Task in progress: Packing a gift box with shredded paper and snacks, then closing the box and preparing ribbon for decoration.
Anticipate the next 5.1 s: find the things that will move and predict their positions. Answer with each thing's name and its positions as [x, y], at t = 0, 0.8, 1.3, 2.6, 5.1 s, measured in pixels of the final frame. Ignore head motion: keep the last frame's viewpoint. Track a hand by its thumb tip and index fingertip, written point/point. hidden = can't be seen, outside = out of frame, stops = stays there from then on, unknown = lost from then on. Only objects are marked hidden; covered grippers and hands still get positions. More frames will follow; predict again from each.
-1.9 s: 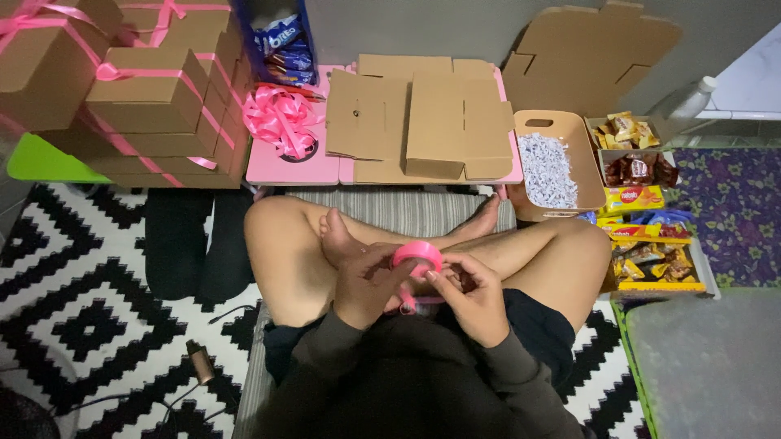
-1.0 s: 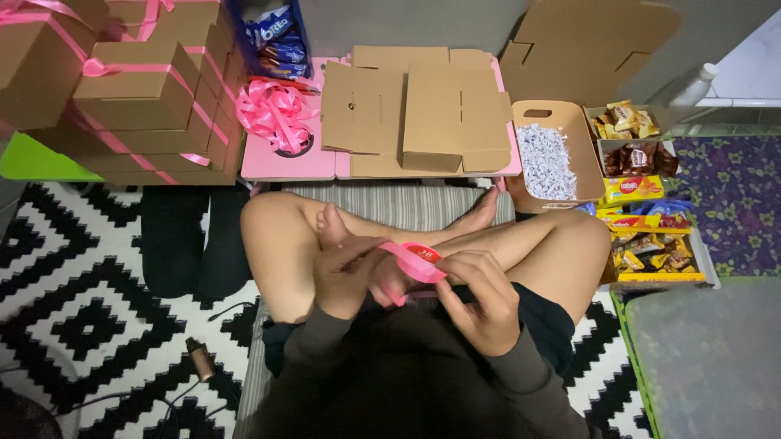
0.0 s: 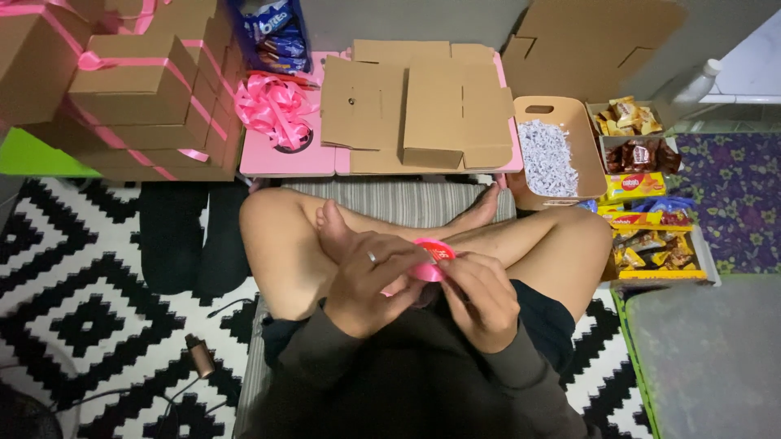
pink ribbon roll: [432, 257] [424, 265] [425, 266] [407, 233] [361, 192]
left hand: [425, 277]/[430, 256] [426, 274]/[431, 258] [416, 274]/[410, 257] [398, 236]/[387, 217] [356, 198]/[351, 191]
right hand: [440, 272]/[438, 263] [439, 271]/[435, 265] [430, 273]/[432, 257] [419, 262]/[408, 245] [442, 131]/[442, 142]

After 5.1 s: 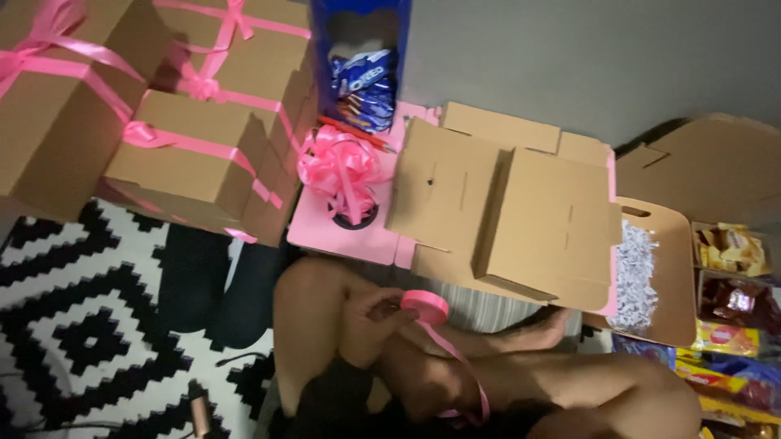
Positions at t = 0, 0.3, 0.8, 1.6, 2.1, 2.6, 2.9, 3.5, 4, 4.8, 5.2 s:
pink ribbon roll: [423, 306] [408, 309] [383, 288] [379, 284] [385, 285] [387, 290] [388, 289] [411, 293] [615, 298] [722, 313] [679, 260]
tangled bunch of pink ribbon: [340, 168] [340, 168] [340, 170] [322, 167] [335, 164] [339, 154] [330, 164] [338, 162] stops
left hand: [417, 313]/[412, 299] [418, 311]/[411, 298] [408, 300]/[403, 290] [410, 299]/[404, 291] [411, 299]/[406, 290] [412, 301]/[406, 292] [413, 299]/[410, 286] [416, 297]/[409, 288] [495, 278]/[486, 263] [477, 252]/[474, 237] [487, 222]/[485, 207]
right hand: [607, 411]/[593, 403] [371, 226]/[369, 210] [368, 205]/[362, 207] [321, 151]/[328, 143] [311, 219]/[308, 208] [324, 199]/[304, 198] [326, 126]/[314, 120] [412, 323]/[412, 266] [471, 305]/[464, 297] [594, 296]/[588, 297] [606, 261]/[601, 268]

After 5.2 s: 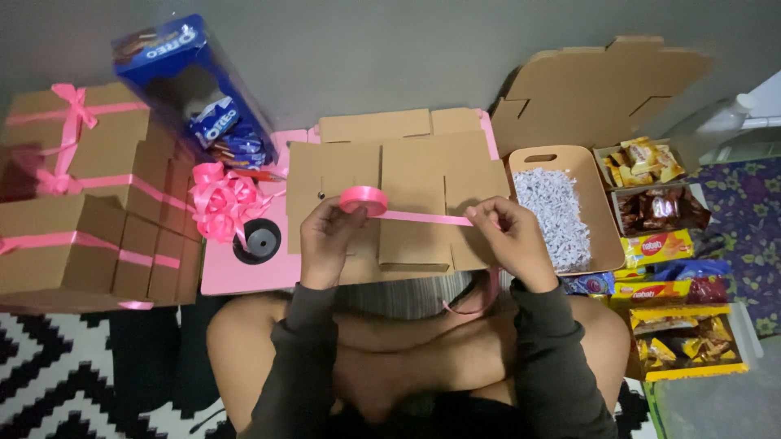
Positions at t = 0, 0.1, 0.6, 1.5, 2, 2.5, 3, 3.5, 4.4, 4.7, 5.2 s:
pink ribbon roll: [362, 201] [359, 197] [300, 208] [262, 222] [272, 223] [301, 218] [346, 206] stops
small closed cardboard box: [414, 202] [414, 202] [414, 202] [414, 202] [414, 202] [414, 202] [413, 199] [361, 109] [386, 135] [442, 205] [448, 214]
left hand: [362, 212]/[357, 199] [363, 211]/[354, 194] [310, 215]/[300, 206] [277, 230]/[266, 216] [278, 219]/[273, 216] [310, 204]/[294, 186] [444, 182]/[391, 140] [370, 76]/[310, 58] [416, 142]/[355, 94] [480, 191]/[419, 149] [390, 203]/[387, 175]
right hand: [472, 212]/[473, 219] [476, 213]/[474, 219] [503, 205]/[499, 202] [588, 202]/[584, 204] [580, 205]/[576, 207] [582, 206]/[578, 204] [575, 212]/[569, 208] [578, 220]/[567, 215] [649, 201]/[651, 199] [527, 211]/[524, 194] [494, 224]/[496, 222]

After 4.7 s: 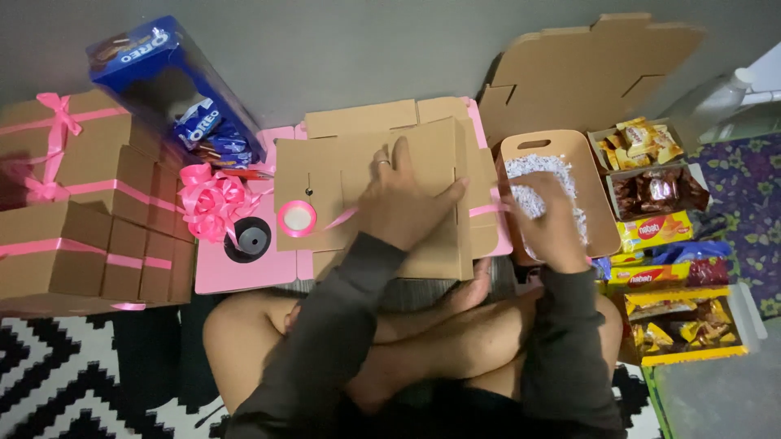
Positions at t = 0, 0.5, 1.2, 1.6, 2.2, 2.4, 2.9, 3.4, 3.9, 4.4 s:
pink ribbon roll: [297, 218] [297, 218] [298, 214] [298, 214] [210, 185] [195, 197] [177, 199] [227, 217] [228, 250] [258, 289]
small closed cardboard box: [427, 195] [436, 204] [436, 204] [436, 204] [436, 204] [436, 204] [449, 206] [440, 218] [420, 208] [373, 157]
left hand: [462, 180]/[401, 140] [376, 195]/[373, 167] [342, 240]/[338, 242] [301, 214]/[292, 195] [206, 188]/[189, 181] [208, 185]/[191, 183] [180, 200]/[168, 199] [218, 217]/[205, 212] [225, 244]/[211, 236] [261, 279]/[251, 278]
right hand: [514, 199]/[511, 182] [483, 213]/[486, 211] [486, 198]/[481, 198] [486, 200]/[479, 199] [483, 203]/[477, 202] [485, 203]/[477, 202] [493, 195]/[481, 195] [424, 230]/[481, 180] [432, 262]/[452, 191] [392, 200]/[387, 156]

